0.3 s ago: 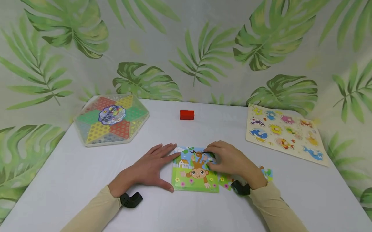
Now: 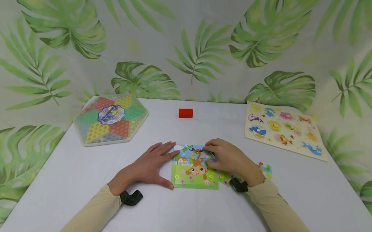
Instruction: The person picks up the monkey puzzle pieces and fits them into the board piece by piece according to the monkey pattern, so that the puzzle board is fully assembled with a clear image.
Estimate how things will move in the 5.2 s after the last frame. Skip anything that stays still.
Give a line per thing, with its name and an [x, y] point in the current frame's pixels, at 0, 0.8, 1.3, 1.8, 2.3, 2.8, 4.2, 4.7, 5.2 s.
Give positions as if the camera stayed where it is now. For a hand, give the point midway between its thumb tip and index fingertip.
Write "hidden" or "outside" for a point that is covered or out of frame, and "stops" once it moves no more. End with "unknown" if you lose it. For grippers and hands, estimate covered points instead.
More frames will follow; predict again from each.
right hand: [207, 155] [207, 157] [209, 152] [219, 154] [226, 160] [227, 162] [228, 163] [227, 163] [226, 160]

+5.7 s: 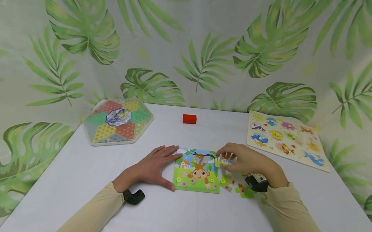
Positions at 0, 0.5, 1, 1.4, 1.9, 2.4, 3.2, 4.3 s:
puzzle piece with house and fence: [222, 162] [210, 160] [196, 165] [190, 165] [186, 166] [184, 165] stops
right hand: [222, 160] [208, 158] [196, 164] [191, 165] [187, 167] stops

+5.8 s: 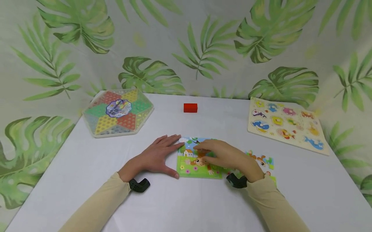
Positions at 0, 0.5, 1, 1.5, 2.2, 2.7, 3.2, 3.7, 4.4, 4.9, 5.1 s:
puzzle piece with monkey body and eye: [251, 156] [251, 156] [251, 156] [251, 156] [251, 156] [251, 156] [250, 160] [250, 160] [247, 155] [237, 140] [232, 136]
right hand: [200, 154] [216, 149] [229, 150] [244, 154] [250, 156] [249, 156] [249, 156] [249, 157] [247, 153] [238, 139] [233, 135]

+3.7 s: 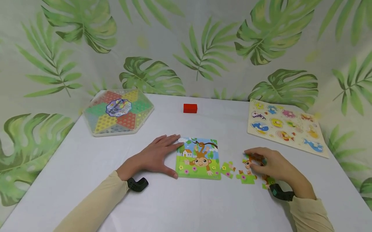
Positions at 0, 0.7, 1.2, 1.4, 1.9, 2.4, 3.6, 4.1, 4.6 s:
puzzle piece with monkey body and eye: [249, 160] [246, 156] [237, 141] [231, 137] [231, 139] [227, 141] [211, 154] [205, 156] [201, 157]
right hand: [248, 159] [246, 154] [237, 139] [232, 135] [231, 137] [228, 140] [212, 151] [205, 156] [200, 158]

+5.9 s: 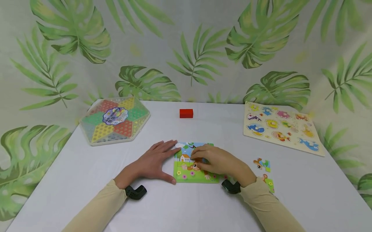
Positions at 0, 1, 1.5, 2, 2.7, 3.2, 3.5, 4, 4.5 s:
right hand: [196, 162] [209, 154] [215, 151] [225, 146] [238, 144] [250, 155] [255, 160] [260, 161] [263, 163]

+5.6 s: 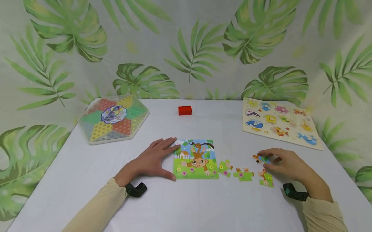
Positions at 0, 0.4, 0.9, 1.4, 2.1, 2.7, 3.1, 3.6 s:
puzzle piece with monkey ear and tree: [260, 159] [259, 159] [258, 157] [252, 153] [245, 155] [240, 146] [237, 135] [231, 135]
right hand: [262, 159] [261, 159] [260, 157] [254, 154] [248, 156] [243, 147] [240, 137] [234, 137]

